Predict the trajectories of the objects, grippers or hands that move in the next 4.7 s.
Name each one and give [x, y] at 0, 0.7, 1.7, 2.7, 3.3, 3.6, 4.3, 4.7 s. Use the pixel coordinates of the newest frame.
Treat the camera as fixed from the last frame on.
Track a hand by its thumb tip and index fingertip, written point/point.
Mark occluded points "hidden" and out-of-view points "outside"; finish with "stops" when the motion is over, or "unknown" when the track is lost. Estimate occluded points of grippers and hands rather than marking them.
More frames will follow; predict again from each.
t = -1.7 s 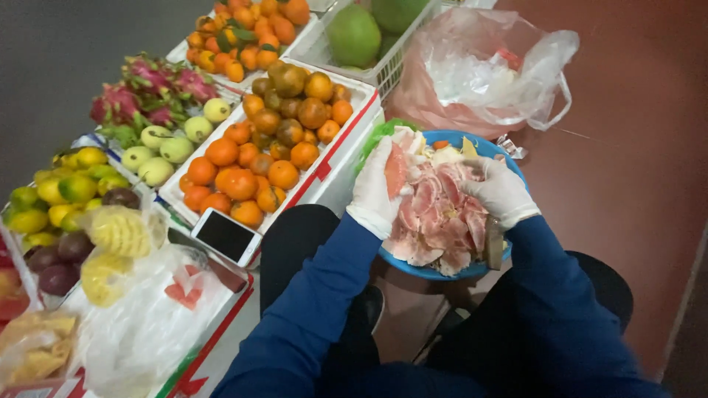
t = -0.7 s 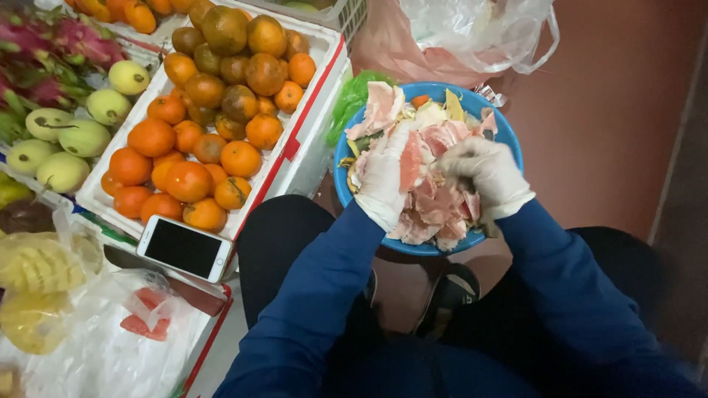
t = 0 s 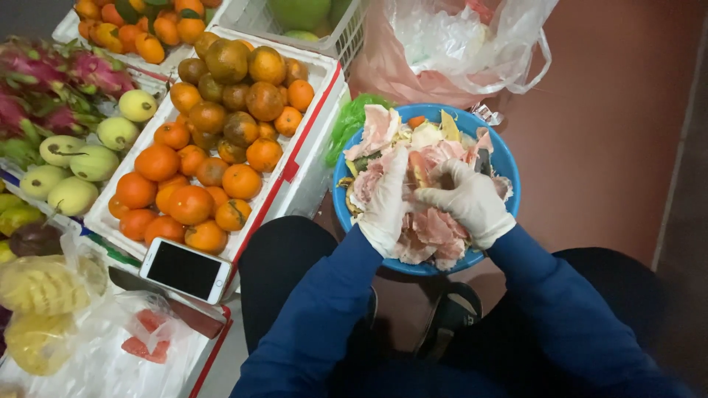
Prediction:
peeled pink pomelo segment: [418, 172] [424, 184] stops
left hand: [397, 144]/[414, 155] [424, 162]/[424, 158] [426, 165]/[424, 159] [420, 167]/[422, 168] [422, 162]/[421, 157] stops
right hand: [422, 197]/[431, 177] [439, 178]/[440, 173] [447, 184]/[451, 178] [448, 181]/[448, 176] [439, 185]/[442, 176] [442, 185]/[442, 175] [437, 192]/[438, 177] [440, 190]/[443, 180]

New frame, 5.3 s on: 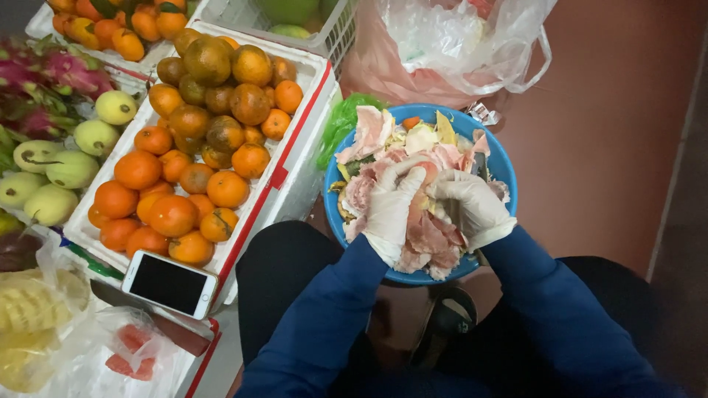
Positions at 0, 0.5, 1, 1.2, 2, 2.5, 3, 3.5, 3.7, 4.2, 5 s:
peeled pink pomelo segment: [421, 190] [416, 190] [412, 191] [416, 191] [399, 176] [393, 179] [387, 179] [382, 181] [378, 184] [363, 186] [365, 171]
dark-bladed knife with wooden handle: [481, 167] [481, 167] [481, 167] [481, 167] [481, 167] [481, 167] [479, 201] [483, 211] [476, 217] [372, 289] [215, 368]
left hand: [422, 166]/[417, 156] [414, 164]/[409, 153] [408, 162]/[404, 156] [414, 163]/[409, 154] [392, 165]/[386, 154] [380, 147]/[385, 150] [373, 135]/[389, 137] [357, 142]/[385, 141] [349, 143]/[384, 137] [332, 139]/[362, 165] [344, 158]/[367, 147]
right hand: [435, 192]/[437, 187] [433, 195]/[434, 192] [430, 198]/[431, 195] [425, 200]/[426, 196] [434, 200]/[428, 191] [467, 175]/[467, 160] [478, 208]/[505, 169] [477, 207]/[502, 175] [477, 205]/[501, 176] [467, 227]/[476, 184] [409, 278]/[412, 208]

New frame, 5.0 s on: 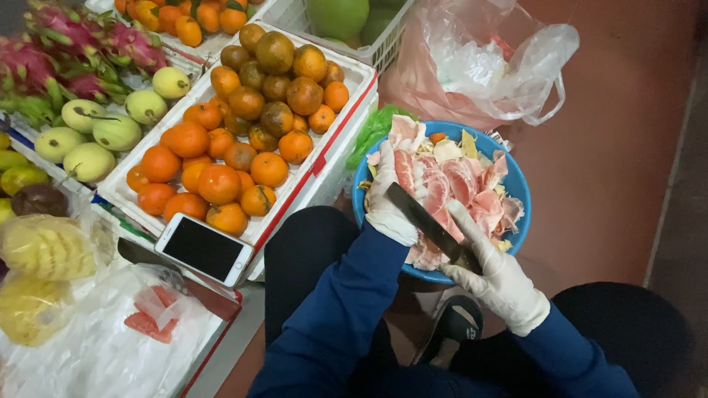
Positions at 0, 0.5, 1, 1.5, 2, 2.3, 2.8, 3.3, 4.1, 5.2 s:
peeled pink pomelo segment: [404, 175] [406, 174] [408, 177] [421, 180] [420, 183] [418, 176] [427, 181] [432, 191] [443, 211] [146, 272]
dark-bladed knife with wooden handle: [436, 232] [437, 230] [434, 228] [424, 209] [430, 227] [437, 222] [421, 202] [423, 184] [507, 162] hidden
left hand: [390, 159]/[407, 154] [365, 202]/[381, 195] [370, 210]/[384, 202] [375, 220]/[388, 210] [376, 229]/[389, 219] [380, 232]/[392, 221] [418, 177]/[429, 168] [426, 174]/[435, 163] [447, 173]/[473, 180] [129, 231]/[157, 233]
right hand: [442, 274]/[452, 208] [445, 271]/[453, 207] [437, 265]/[448, 197] [425, 247]/[436, 183] [439, 263]/[454, 189] [443, 260]/[459, 191] [426, 240]/[439, 173] [449, 226]/[445, 185] [533, 189]/[502, 181] unknown

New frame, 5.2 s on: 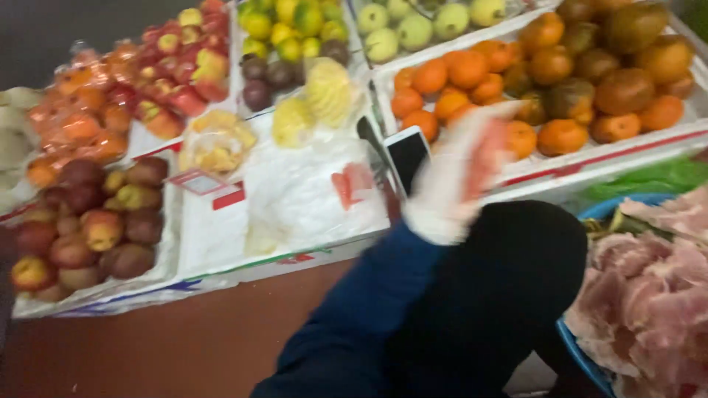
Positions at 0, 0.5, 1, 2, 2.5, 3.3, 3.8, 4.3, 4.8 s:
peeled pink pomelo segment: [487, 157] [324, 193] [366, 197] stops
left hand: [478, 117]/[494, 133] [322, 176]/[313, 173] [350, 188]/[341, 181] outside outside outside outside outside outside

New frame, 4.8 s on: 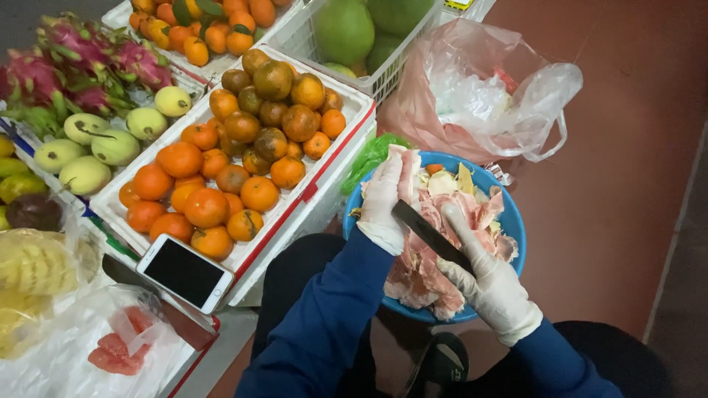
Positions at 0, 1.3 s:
dark-bladed knife with wooden handle: [439, 243] [526, 211]
pomelo segment with pale membrane: [408, 179] [439, 209]
left hand: [392, 160]/[402, 151] [435, 185]/[451, 179]
right hand: [438, 270]/[449, 214] [526, 210]/[512, 185]

